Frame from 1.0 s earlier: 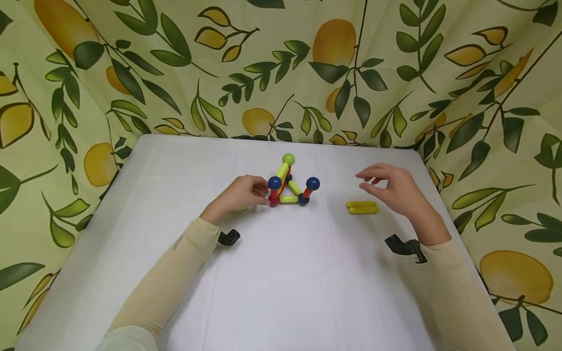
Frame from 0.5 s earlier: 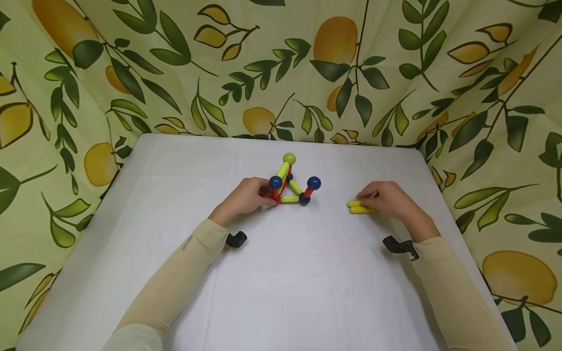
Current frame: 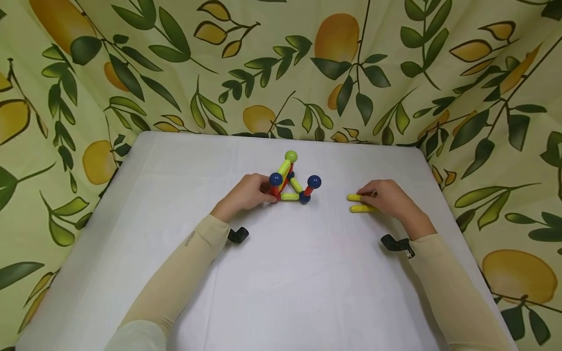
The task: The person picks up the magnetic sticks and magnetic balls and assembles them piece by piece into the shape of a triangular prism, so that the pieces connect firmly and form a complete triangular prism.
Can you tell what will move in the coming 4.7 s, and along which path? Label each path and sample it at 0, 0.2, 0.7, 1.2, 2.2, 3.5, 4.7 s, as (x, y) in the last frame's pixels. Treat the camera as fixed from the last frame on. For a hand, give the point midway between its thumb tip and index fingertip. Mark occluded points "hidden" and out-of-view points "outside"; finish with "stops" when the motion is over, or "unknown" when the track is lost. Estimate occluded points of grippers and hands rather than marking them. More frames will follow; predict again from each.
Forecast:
long yellow magnetic stick: (359, 197) (359, 197) (355, 185) (333, 162) (292, 185) stops
left hand: (279, 195) (279, 195) (278, 196) (279, 195) (280, 195) (279, 196) (240, 194)
right hand: (363, 198) (362, 199) (360, 187) (338, 162) (295, 188) (291, 177) (319, 183)

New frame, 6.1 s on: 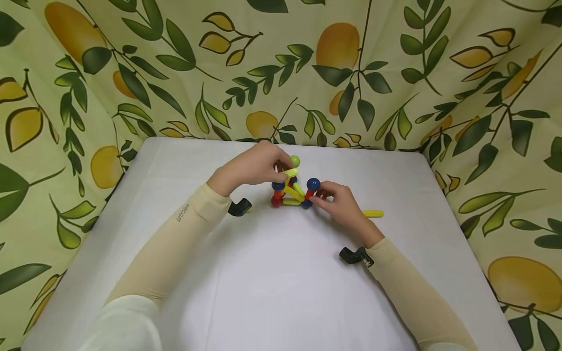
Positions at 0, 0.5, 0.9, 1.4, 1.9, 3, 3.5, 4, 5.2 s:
short lime-green magnetic stick: (289, 173) (299, 182) (298, 184) (295, 184) (295, 184) (287, 179) (284, 174) stops
left hand: (292, 176) (301, 186) (299, 187) (277, 172) (280, 200) (281, 184) (286, 178) (289, 175) (280, 197)
right hand: (314, 197) (312, 198) (311, 198) (313, 201) (312, 203) (298, 211) (287, 212) (282, 211) (368, 200)

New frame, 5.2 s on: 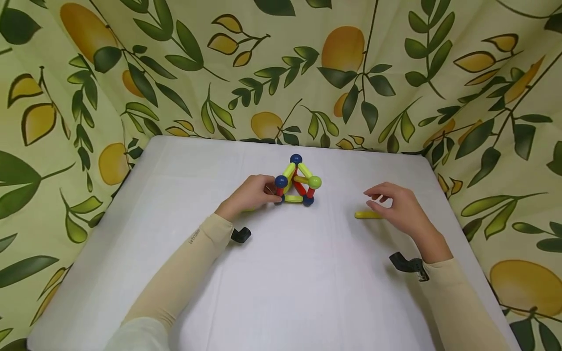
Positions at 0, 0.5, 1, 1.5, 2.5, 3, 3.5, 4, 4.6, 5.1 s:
long yellow magnetic stick: (369, 214) (369, 213) (369, 213) (367, 212) (341, 166) (314, 154) (297, 166) (296, 183) (292, 188) (291, 187)
right hand: (370, 201) (373, 215) (372, 217) (371, 216) (348, 169) (317, 155) (298, 164) (296, 179) (293, 187) (292, 187)

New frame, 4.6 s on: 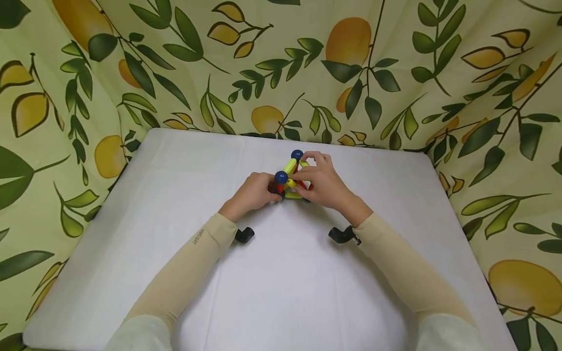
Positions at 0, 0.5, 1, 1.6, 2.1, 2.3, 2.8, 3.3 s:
short lime-green magnetic stick: hidden hidden hidden (247, 203) (248, 199) (251, 188) (278, 170) (303, 172)
left hand: (284, 194) (284, 194) (277, 189) (250, 207) (250, 202) (253, 192) (280, 174) (305, 174)
right hand: (294, 183) (293, 184) (322, 164) (315, 195) stops

